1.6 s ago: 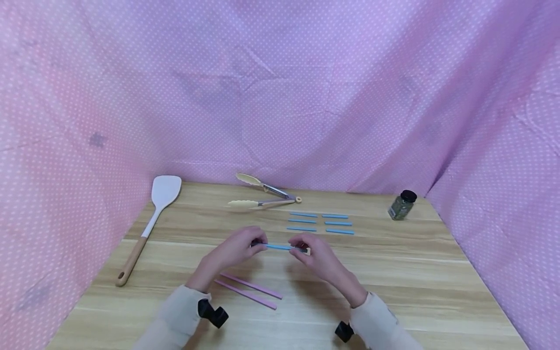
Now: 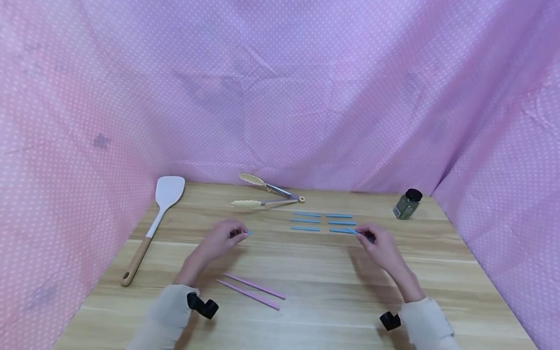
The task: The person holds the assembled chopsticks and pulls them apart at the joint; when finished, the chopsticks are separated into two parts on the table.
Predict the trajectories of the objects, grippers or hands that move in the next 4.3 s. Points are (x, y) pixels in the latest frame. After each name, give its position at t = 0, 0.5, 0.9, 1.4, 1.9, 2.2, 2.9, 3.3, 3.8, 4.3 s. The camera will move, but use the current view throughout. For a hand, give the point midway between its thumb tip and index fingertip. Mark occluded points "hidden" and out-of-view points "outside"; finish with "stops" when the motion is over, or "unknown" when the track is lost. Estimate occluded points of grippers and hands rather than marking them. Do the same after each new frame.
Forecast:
blue chopstick tip half: (242, 232) (283, 239) (297, 238) (306, 237) stops
blue chopstick handle half: (353, 231) (354, 242) (348, 242) stops
left hand: (245, 238) (281, 241) (296, 240) (304, 240) (308, 239) (310, 238) (311, 238) (304, 239) (282, 251) (250, 261)
right hand: (356, 236) (353, 243) (348, 244) (344, 243) (343, 242) (343, 242) (342, 242) (338, 239) (319, 250) (298, 267)

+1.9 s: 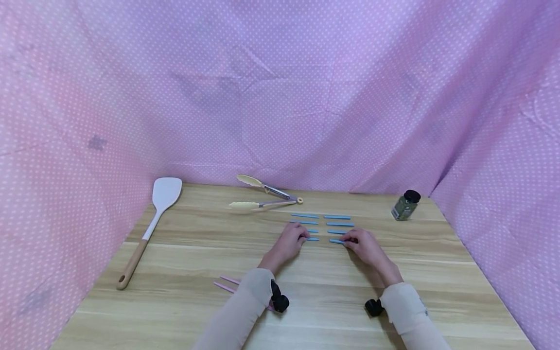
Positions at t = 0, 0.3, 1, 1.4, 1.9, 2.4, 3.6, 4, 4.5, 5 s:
pink chopstick tip half: (232, 280) (232, 280) (232, 280) (232, 280) (232, 280) (232, 280) (228, 291) (230, 290) (236, 276) (259, 265)
pink chopstick handle half: (270, 298) (270, 298) (270, 298) (270, 298) (270, 298) (270, 298) (267, 297) (268, 295) (277, 275) (293, 260)
left hand: (306, 240) (308, 240) (310, 240) (303, 241) (280, 253) (248, 263) (229, 283) (230, 282) (238, 268) (261, 259)
right hand: (342, 244) (341, 244) (341, 243) (336, 240) (317, 251) (296, 269) (273, 302) (273, 301) (284, 279) (293, 263)

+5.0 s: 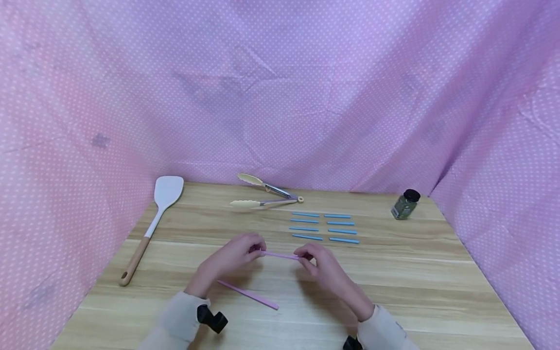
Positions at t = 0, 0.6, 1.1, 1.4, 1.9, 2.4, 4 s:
pink chopstick tip half: (267, 253) (267, 248) (271, 249) (275, 248) (273, 248) (273, 249) (226, 229)
pink chopstick handle half: (295, 257) (291, 253) (293, 252) (296, 250) (297, 250) (298, 250) (347, 230)
left hand: (262, 257) (274, 254) (277, 255) (278, 253) (278, 253) (278, 252) (229, 234)
right hand: (294, 260) (285, 257) (288, 256) (292, 255) (293, 255) (294, 255) (343, 236)

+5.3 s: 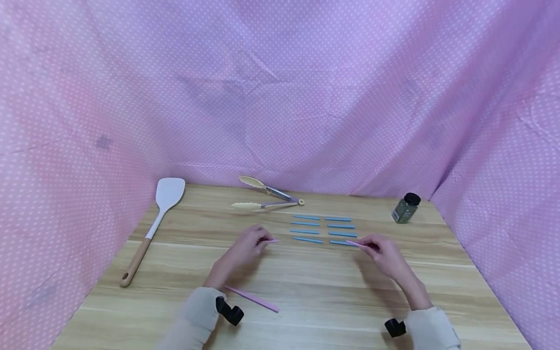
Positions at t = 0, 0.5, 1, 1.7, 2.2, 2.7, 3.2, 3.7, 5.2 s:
pink chopstick tip half: (269, 241) (291, 248) (307, 251) (311, 249) (312, 249) (312, 249) (304, 249) stops
pink chopstick handle half: (358, 245) (351, 251) (345, 254) stops
pink chopstick handle half: (263, 304) (263, 304) (263, 304) (263, 304) (263, 304) (263, 304) (263, 304) (263, 304) (270, 293)
left hand: (269, 244) (292, 251) (307, 254) (312, 252) (312, 252) (311, 250) (284, 255) (256, 267) (232, 287)
right hand: (361, 248) (353, 254) (346, 258) (345, 256) (344, 256) (343, 255) (319, 257) (284, 285) (272, 299)

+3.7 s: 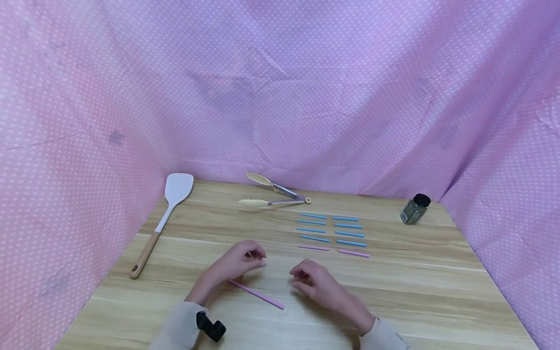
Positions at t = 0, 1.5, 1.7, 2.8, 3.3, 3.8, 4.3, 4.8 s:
pink chopstick tip half: (242, 287) (241, 284) (247, 278) (298, 258) (301, 257) (269, 239) (270, 241) (293, 250)
pink chopstick handle half: (270, 301) (276, 290) (285, 280) (311, 257) (313, 257) (343, 249) (359, 249) (356, 256)
left hand: (263, 264) (238, 283) (244, 277) (295, 260) (295, 259) (268, 243) (272, 245) (291, 254)
right hand: (290, 283) (278, 296) (287, 286) (305, 262) (307, 261) (337, 253) (356, 253) (357, 259)

